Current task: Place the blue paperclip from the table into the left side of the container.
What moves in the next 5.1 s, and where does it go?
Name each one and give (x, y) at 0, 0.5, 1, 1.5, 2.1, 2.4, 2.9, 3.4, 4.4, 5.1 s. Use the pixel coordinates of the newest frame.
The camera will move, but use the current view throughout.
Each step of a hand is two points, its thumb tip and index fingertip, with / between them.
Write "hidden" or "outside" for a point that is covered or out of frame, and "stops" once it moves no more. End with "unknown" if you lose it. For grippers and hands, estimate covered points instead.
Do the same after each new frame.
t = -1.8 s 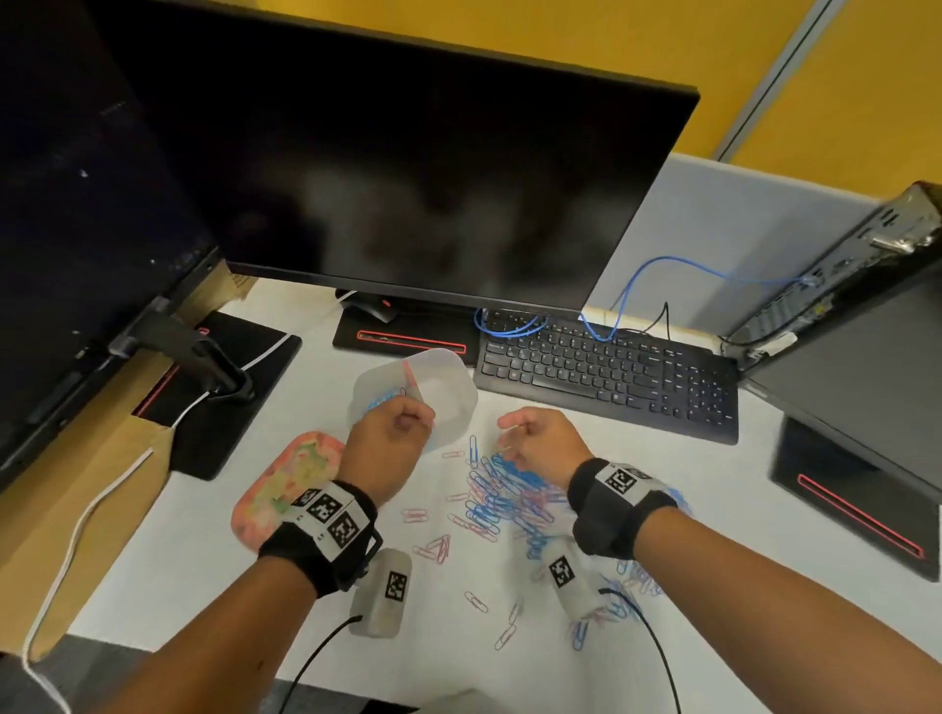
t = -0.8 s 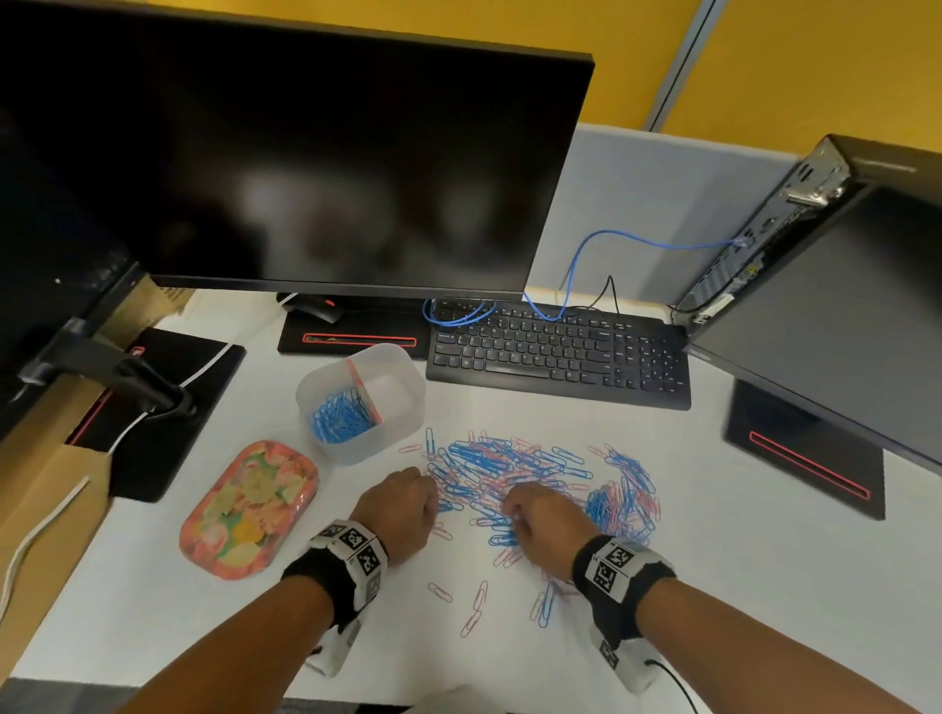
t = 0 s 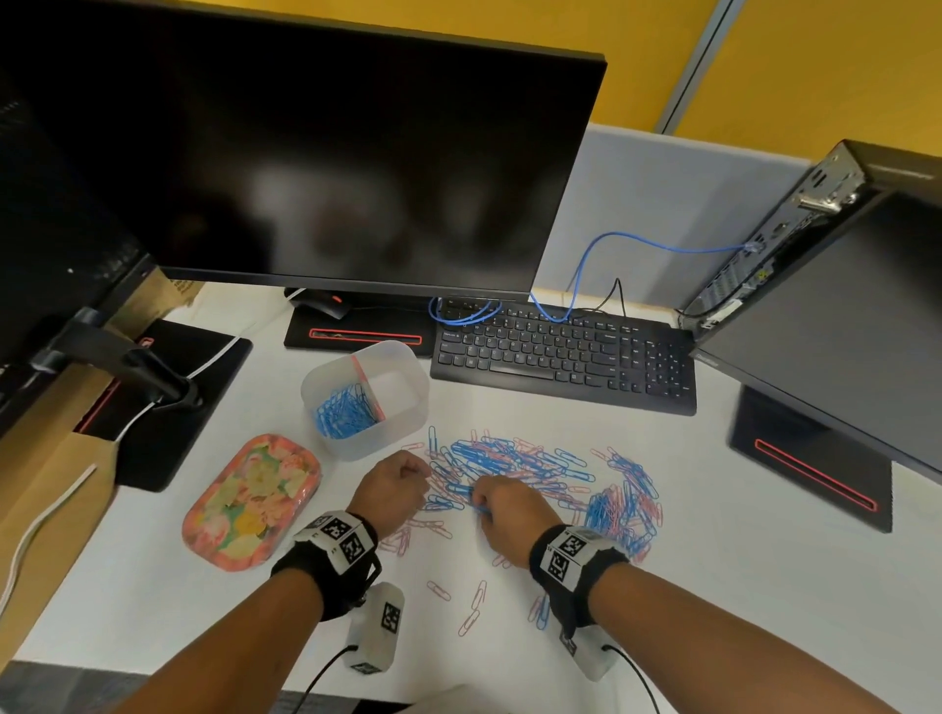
bunch of blue paperclips: hidden hidden hidden (413, 490) (354, 424) (331, 409) hidden hidden hidden hidden
bunch of blue paperclips: hidden hidden hidden hidden (448, 459) (383, 411) hidden hidden hidden hidden
left hand: (418, 484)/(426, 481) (435, 498)/(441, 499) (427, 480)/(440, 472) (419, 478)/(433, 472) (357, 397)/(375, 401) (326, 370)/(344, 376) (334, 409)/(334, 393) (413, 500)/(430, 502) (426, 488)/(449, 482) (500, 533)/(505, 525)
right hand: (487, 506)/(476, 502) (496, 494)/(492, 493) (537, 499)/(513, 481) (515, 522)/(496, 521) (439, 444)/(429, 454) (364, 391)/(359, 400) (371, 386)/(359, 374) (552, 507)/(537, 506) (547, 502)/(534, 510) (554, 542)/(548, 532)

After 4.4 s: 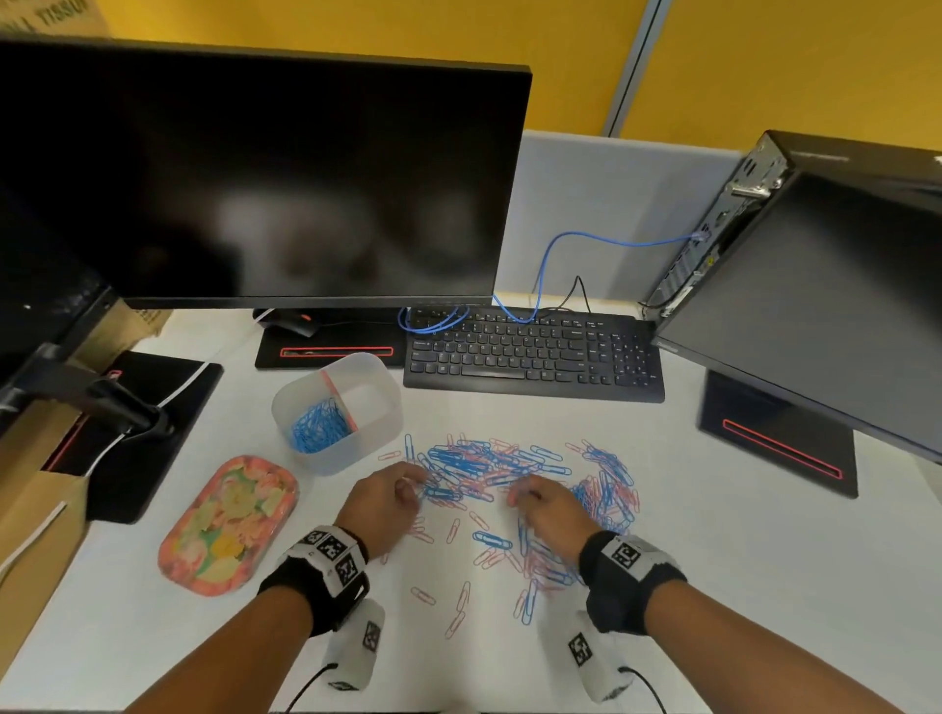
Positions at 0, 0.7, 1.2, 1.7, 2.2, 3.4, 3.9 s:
bunch of blue paperclips: hidden (531, 515) (527, 500) (453, 469) hidden hidden hidden
left hand: (403, 495)/(426, 487) (480, 532)/(484, 525) (461, 517)/(470, 521) (384, 473)/(396, 466) (294, 386)/(302, 386) (416, 476)/(425, 477) (404, 468)/(413, 462)
right hand: (523, 498)/(510, 506) (534, 536)/(526, 527) (522, 504)/(507, 506) (436, 454)/(431, 455) (341, 393)/(329, 397) (489, 536)/(467, 521) (520, 494)/(506, 489)

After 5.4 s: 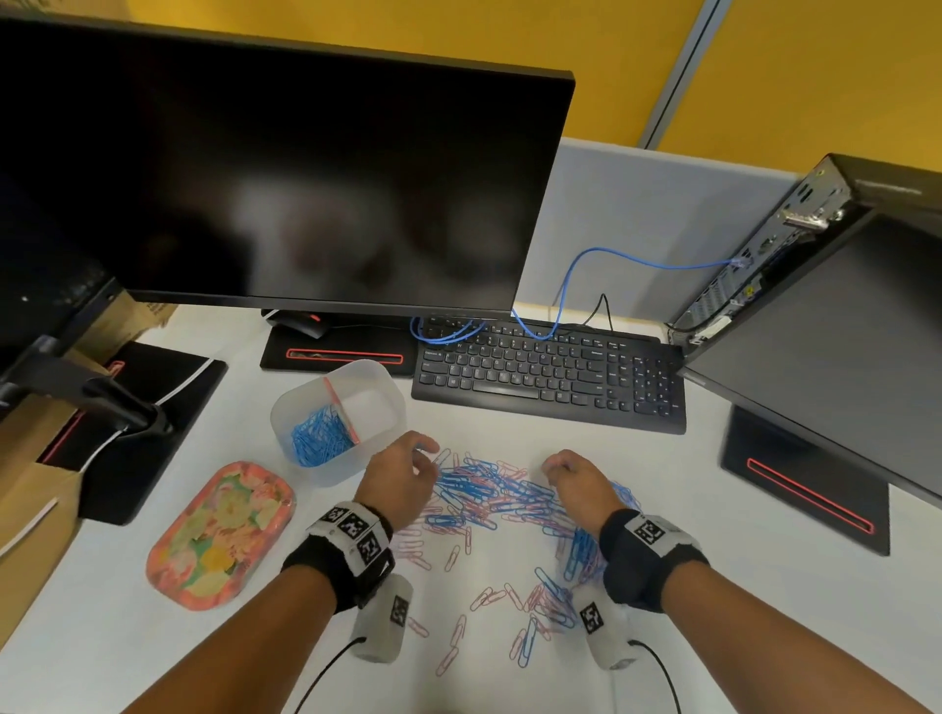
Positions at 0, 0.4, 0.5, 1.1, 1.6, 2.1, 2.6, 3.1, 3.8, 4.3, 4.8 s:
bunch of blue paperclips: hidden (338, 462) (313, 450) hidden hidden hidden hidden hidden hidden hidden hidden
bunch of blue paperclips: hidden (427, 459) (388, 441) hidden hidden hidden hidden hidden hidden hidden hidden
left hand: (429, 460)/(436, 452) (347, 436)/(366, 434) (324, 422)/(341, 422) (324, 406)/(336, 401) (418, 494)/(422, 487) (406, 501)/(418, 500) (407, 496)/(413, 481) (441, 492)/(448, 488) (413, 487)/(428, 483) (416, 497)/(424, 504) (445, 501)/(440, 514)
right hand: (551, 468)/(544, 478) (421, 441)/(409, 438) (384, 427)/(372, 421) (424, 415)/(408, 406) (568, 500)/(546, 498) (547, 489)/(532, 473) (545, 493)/(538, 496) (564, 488)/(555, 479) (492, 520)/(479, 512) (493, 523)/(490, 540) (473, 522)/(461, 534)

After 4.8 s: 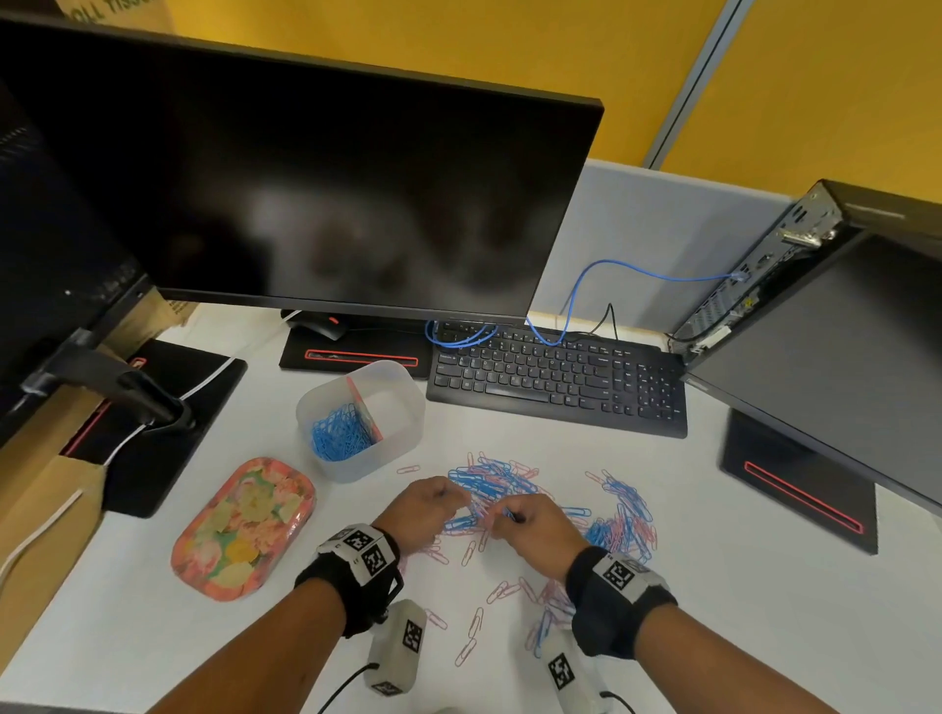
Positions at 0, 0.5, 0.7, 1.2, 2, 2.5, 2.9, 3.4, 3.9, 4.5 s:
bunch of blue paperclips: hidden (433, 494) (411, 456) hidden hidden hidden hidden hidden hidden hidden
bunch of blue paperclips: (515, 517) (504, 504) (505, 491) (390, 435) hidden hidden hidden hidden hidden hidden
bunch of blue paperclips: hidden hidden hidden hidden hidden hidden hidden hidden (519, 480) (408, 437)
left hand: (465, 496)/(462, 507) (453, 493)/(442, 512) (403, 444)/(404, 461) (325, 396)/(318, 383) (434, 495)/(444, 493) (445, 519)/(448, 514) (414, 493)/(434, 486) (418, 502)/(427, 498) (452, 511)/(451, 503) (362, 431)/(373, 419)
right hand: (491, 516)/(481, 527) (480, 499)/(471, 503) (486, 491)/(475, 503) (379, 417)/(369, 417) (501, 499)/(484, 514) (514, 511)/(496, 507) (474, 468)/(459, 465) (472, 470)/(464, 481) (510, 459)/(508, 464) (413, 427)/(398, 419)

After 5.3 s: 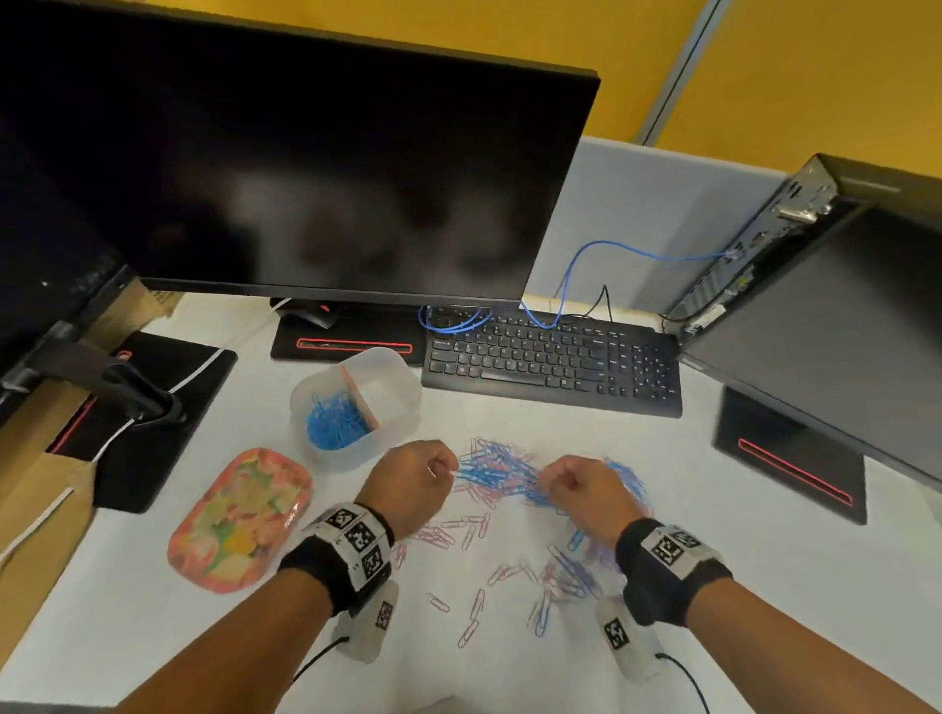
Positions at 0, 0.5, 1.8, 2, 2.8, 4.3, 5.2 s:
left hand: (440, 469)/(456, 469) (464, 501)/(479, 482) (448, 470)/(470, 468) (433, 468)/(449, 469) (442, 478)/(443, 481) (365, 391)/(367, 385) (477, 497)/(492, 480)
right hand: (555, 481)/(542, 490) (568, 545)/(561, 555) (593, 519)/(587, 513) (605, 531)/(592, 525) (575, 579)/(560, 571) (413, 404)/(392, 401) (567, 637)/(556, 637)

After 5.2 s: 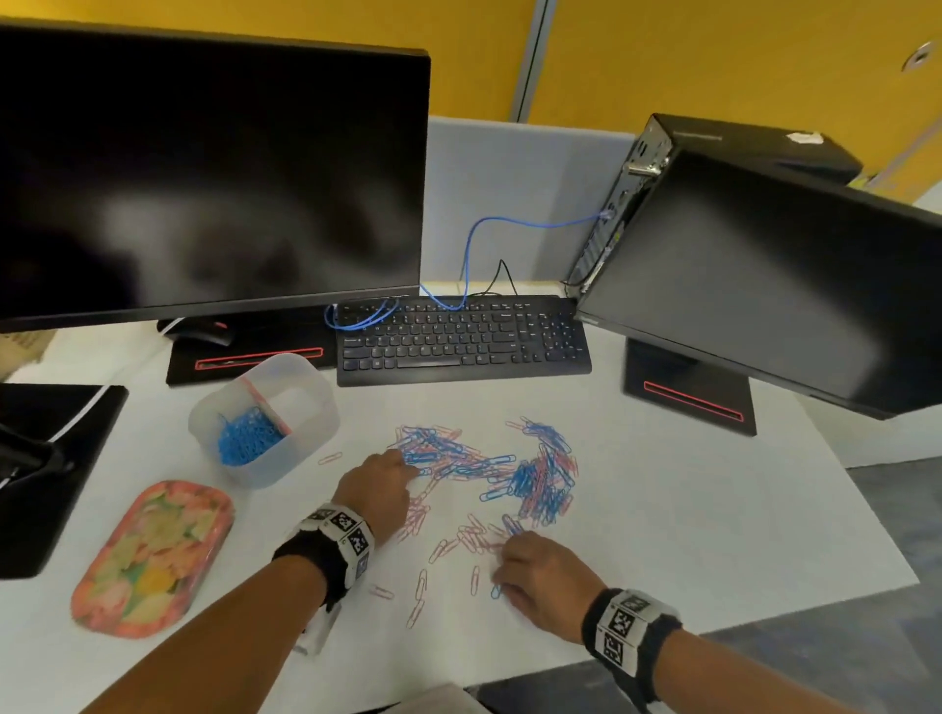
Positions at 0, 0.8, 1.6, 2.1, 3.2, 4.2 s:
bunch of blue paperclips: hidden hidden (371, 447) hidden (227, 443) hidden
bunch of blue paperclips: hidden (535, 560) (539, 532) (531, 521) (312, 443) hidden
left hand: (405, 483)/(420, 464) (404, 482)/(408, 482) (364, 440)/(378, 432) (383, 454)/(386, 454) (236, 406)/(252, 409) (428, 452)/(437, 425)
right hand: (508, 593)/(499, 596) (520, 560)/(516, 566) (537, 539)/(528, 531) (528, 528)/(519, 522) (293, 427)/(285, 431) (535, 494)/(525, 468)

